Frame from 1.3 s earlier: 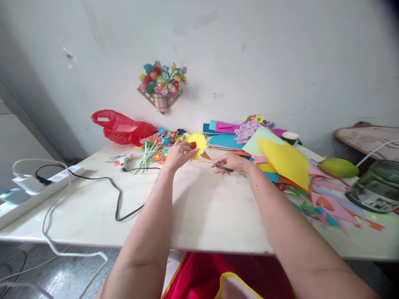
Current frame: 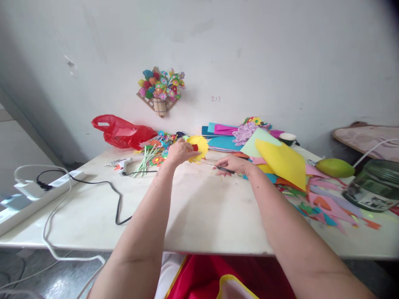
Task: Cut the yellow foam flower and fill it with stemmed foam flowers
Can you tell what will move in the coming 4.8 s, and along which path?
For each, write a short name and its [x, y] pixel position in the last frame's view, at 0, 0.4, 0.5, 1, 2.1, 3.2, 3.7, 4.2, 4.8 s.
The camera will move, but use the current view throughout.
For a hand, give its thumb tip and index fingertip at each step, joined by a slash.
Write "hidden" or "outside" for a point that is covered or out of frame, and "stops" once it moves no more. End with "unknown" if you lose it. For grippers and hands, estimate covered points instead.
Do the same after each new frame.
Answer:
yellow foam flower with red center: [196, 148] [198, 148] [198, 148] [200, 148] [199, 148] [198, 147] [196, 146] [195, 146] [192, 141]
left hand: [200, 151]/[194, 155] [201, 152]/[194, 154] [201, 151]/[194, 154] [202, 152]/[196, 155] [202, 151]/[195, 155] [200, 150]/[195, 154] [195, 145]/[195, 151] [191, 145]/[194, 152] [192, 147]/[194, 150]
right hand: [215, 174]/[212, 170] [213, 174]/[210, 170] [213, 174]/[210, 170] [213, 174]/[210, 170] [212, 172]/[209, 170] [213, 169]/[209, 168] [212, 169]/[208, 166] [212, 169]/[208, 165] [214, 165]/[212, 164]

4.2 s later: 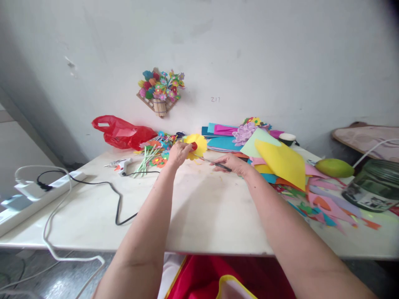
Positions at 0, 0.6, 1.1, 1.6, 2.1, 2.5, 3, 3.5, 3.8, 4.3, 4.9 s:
yellow foam flower with red center: [195, 146] [191, 142] [191, 145] [192, 147] [192, 146] [190, 146] [188, 146] [188, 146] [188, 146] [186, 146] [183, 145]
left hand: [190, 146]/[194, 153] [192, 148]/[194, 150] [196, 150]/[193, 152] [196, 151]/[193, 155] [197, 152]/[193, 155] [195, 152]/[192, 154] [194, 152]/[191, 154] [194, 151]/[190, 154] [193, 151]/[190, 153] [191, 149]/[189, 152] [186, 148]/[184, 152]

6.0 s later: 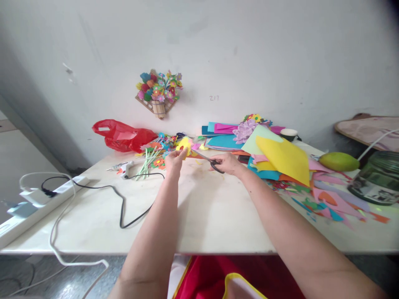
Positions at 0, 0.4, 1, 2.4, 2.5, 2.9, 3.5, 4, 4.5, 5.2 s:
yellow foam flower with red center: [183, 146] [183, 146] [183, 147] [184, 146] [184, 146] [186, 146] [192, 147] [198, 148] stops
black-handled scissors: [211, 160] [211, 161] [210, 161] [210, 160] [209, 160] [209, 161] [214, 162] [217, 170] stops
left hand: [187, 148]/[185, 153] [187, 148]/[185, 154] [187, 148]/[185, 153] [187, 148]/[185, 154] [187, 148]/[185, 155] [189, 148]/[186, 156] [195, 152]/[194, 155] [200, 153]/[201, 156] stops
right hand: [210, 168]/[207, 162] [211, 167]/[207, 163] [211, 167]/[207, 163] [209, 166]/[206, 163] [209, 166]/[206, 163] [207, 168]/[207, 162] [215, 167]/[218, 167] [211, 158]/[207, 157] [210, 158]/[210, 162] [210, 161]/[211, 165]

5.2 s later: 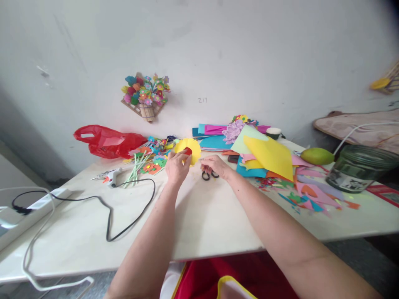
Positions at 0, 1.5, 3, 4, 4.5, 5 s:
yellow foam flower with red center: [188, 151] [185, 152] [172, 152] [178, 152] stops
black-handled scissors: [208, 172] [207, 171] [211, 160] [198, 167] stops
left hand: [190, 156]/[191, 158] [190, 158]/[189, 160] [177, 151]/[176, 157] [183, 153]/[182, 158] stops
right hand: [201, 163]/[201, 167] [204, 165]/[203, 164] [207, 164]/[208, 166] [191, 167]/[193, 170] stops

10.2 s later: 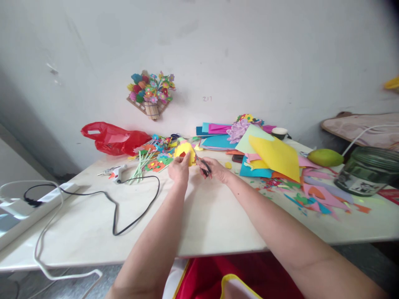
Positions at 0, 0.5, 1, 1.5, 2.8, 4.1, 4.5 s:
black-handled scissors: [202, 163] [202, 164] [202, 163] [203, 163] [204, 164] [209, 168] [210, 170]
right hand: [196, 162]/[198, 167] [196, 162]/[199, 168] [196, 163]/[201, 169] [197, 164]/[202, 170] [197, 165]/[201, 170] [208, 174]/[206, 174] [208, 176]/[207, 175]

